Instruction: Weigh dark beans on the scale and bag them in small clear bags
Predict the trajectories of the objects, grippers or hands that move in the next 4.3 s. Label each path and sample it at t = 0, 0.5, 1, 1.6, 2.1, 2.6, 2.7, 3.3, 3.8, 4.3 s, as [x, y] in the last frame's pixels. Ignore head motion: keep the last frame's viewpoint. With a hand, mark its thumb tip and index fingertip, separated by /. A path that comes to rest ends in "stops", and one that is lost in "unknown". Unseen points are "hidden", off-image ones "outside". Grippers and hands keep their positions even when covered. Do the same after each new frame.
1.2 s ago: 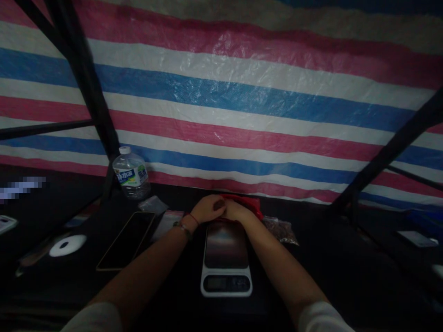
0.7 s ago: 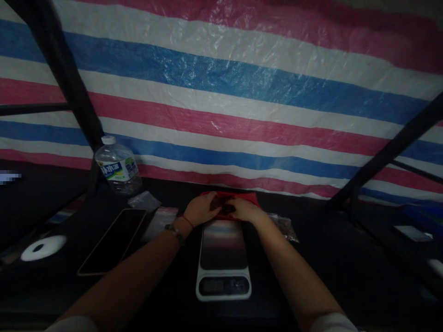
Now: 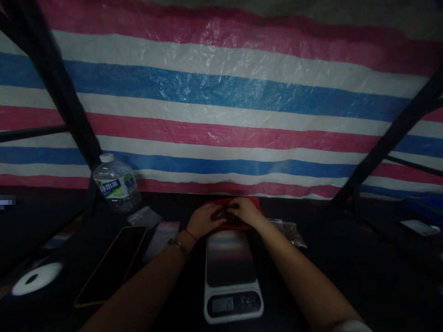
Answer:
left hand: [225, 221]/[224, 210] [226, 221]/[225, 208] [221, 216]/[222, 205] [224, 220]/[223, 208] [223, 218]/[223, 206] [217, 211]/[219, 202] [219, 212]/[220, 203] [222, 218]/[223, 208] [222, 217]/[223, 207] [219, 210]/[218, 204]
right hand: [230, 210]/[227, 208] [220, 210]/[220, 207] [233, 225]/[230, 216] [232, 210]/[227, 210] [231, 207]/[220, 205] unknown

